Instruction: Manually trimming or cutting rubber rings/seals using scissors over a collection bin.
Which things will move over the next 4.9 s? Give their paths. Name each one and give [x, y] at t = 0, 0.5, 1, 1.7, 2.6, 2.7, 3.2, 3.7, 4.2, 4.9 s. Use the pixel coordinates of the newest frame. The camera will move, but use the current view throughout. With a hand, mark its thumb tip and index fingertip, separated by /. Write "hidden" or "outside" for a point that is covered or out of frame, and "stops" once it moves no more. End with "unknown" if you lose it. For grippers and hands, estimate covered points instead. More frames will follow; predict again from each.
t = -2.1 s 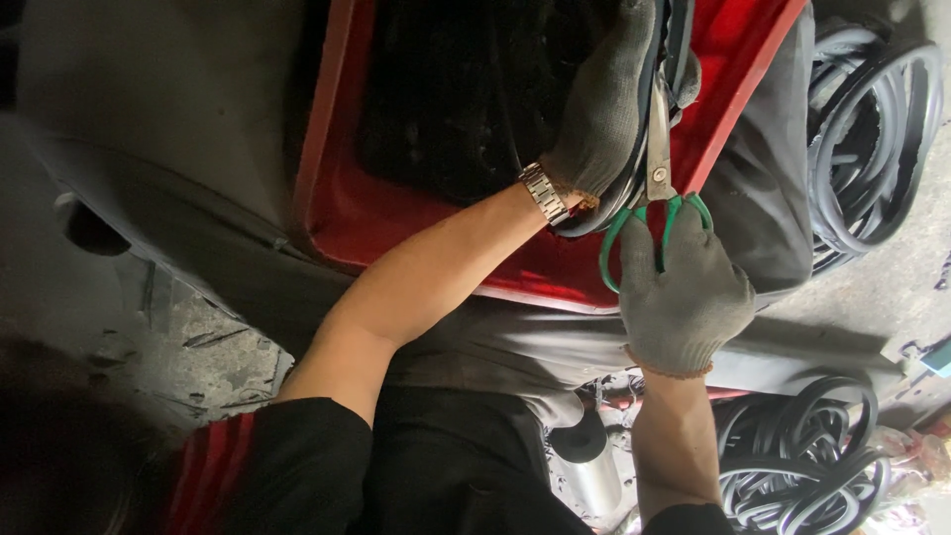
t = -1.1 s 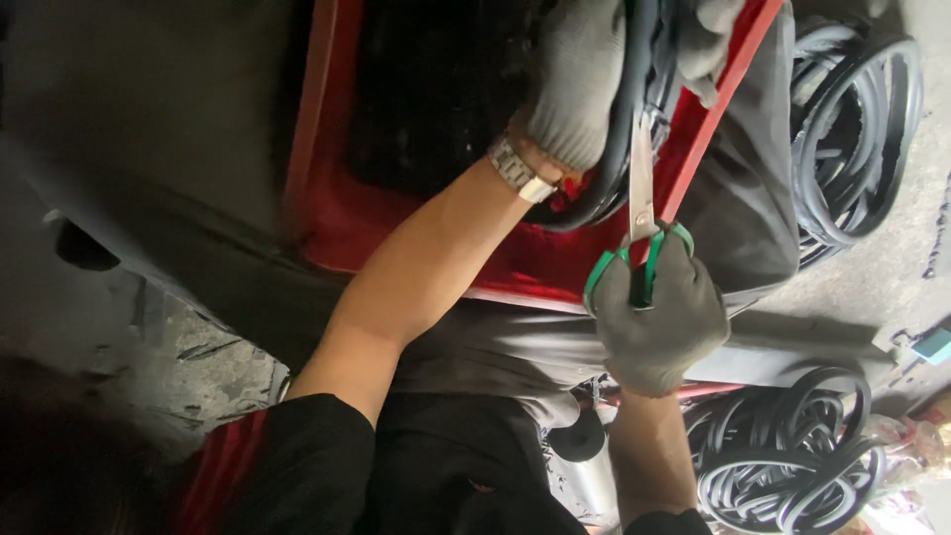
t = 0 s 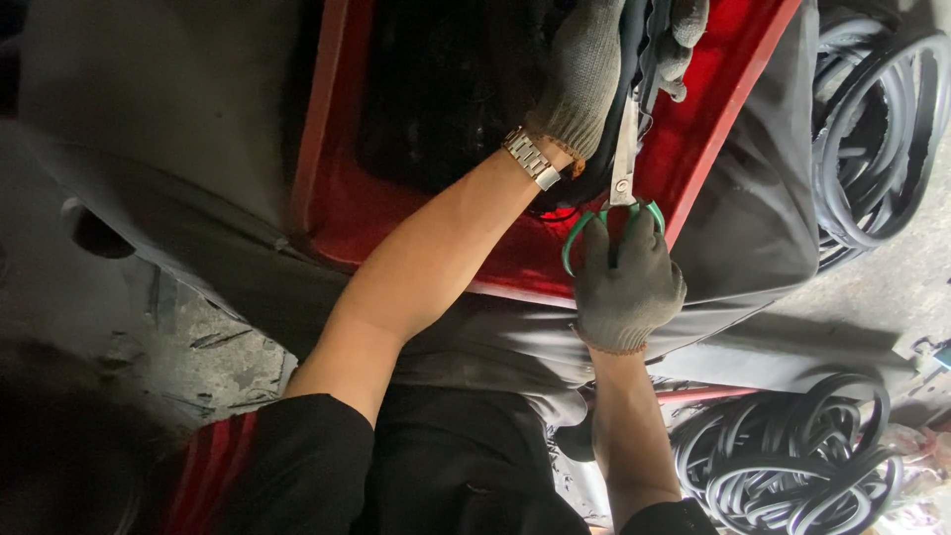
green-handled scissors: [623, 187] [620, 192] [623, 185] [620, 184] [628, 186] [628, 184] [636, 168] [645, 159] [656, 143] [673, 115]
left hand: [609, 26]/[621, 38] [602, 26]/[606, 40] [603, 26]/[606, 33] outside/[639, 11] outside/[664, 13] outside/[659, 25] [636, 46]/[645, 58] [640, 39]/[651, 64] [634, 19]/[686, 66] [639, 8]/[679, 61]
right hand: [593, 215]/[622, 214] [594, 227]/[620, 220] [594, 219]/[641, 200] [591, 217]/[624, 221] [598, 217]/[629, 225] [599, 217]/[629, 226] [605, 206]/[638, 211] [618, 196]/[647, 191] [631, 185]/[661, 183] [647, 167]/[683, 170]

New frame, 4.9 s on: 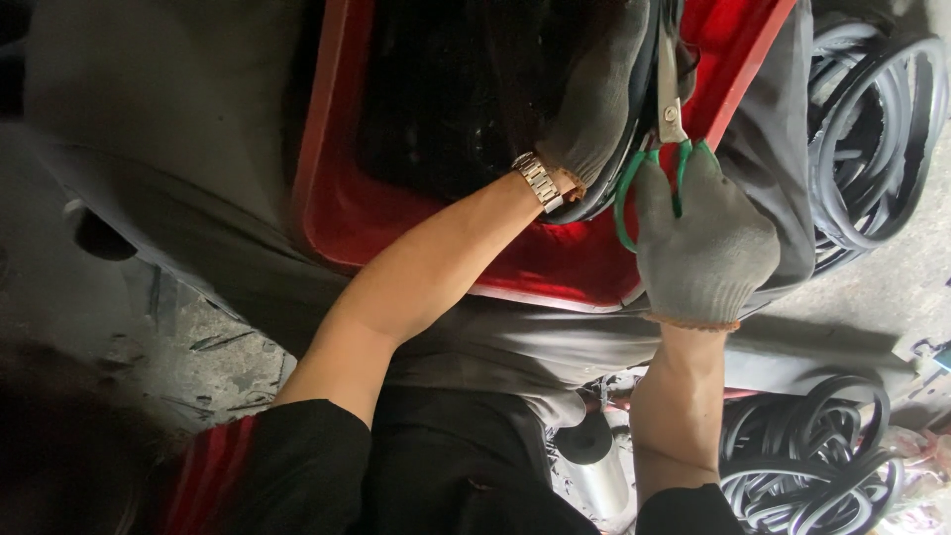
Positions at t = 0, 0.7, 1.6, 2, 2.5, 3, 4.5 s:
green-handled scissors: [670, 114] [645, 185] [633, 218] [616, 193] [617, 185] [624, 177] [629, 168]
bundle of black rubber seals: [648, 67] [622, 72] [683, 92] [639, 76] [638, 73] stops
left hand: [635, 9]/[675, 62] [611, 4]/[642, 38] [686, 4]/[729, 78] [620, 13]/[650, 34] [630, 19]/[650, 41] [623, 70]/[625, 89] [658, 33]/[657, 43]
right hand: [646, 166]/[680, 168] [629, 219]/[652, 197] [604, 248]/[626, 250] [584, 221]/[610, 227] [587, 215]/[614, 221] [595, 212]/[614, 212] [599, 202]/[626, 207]

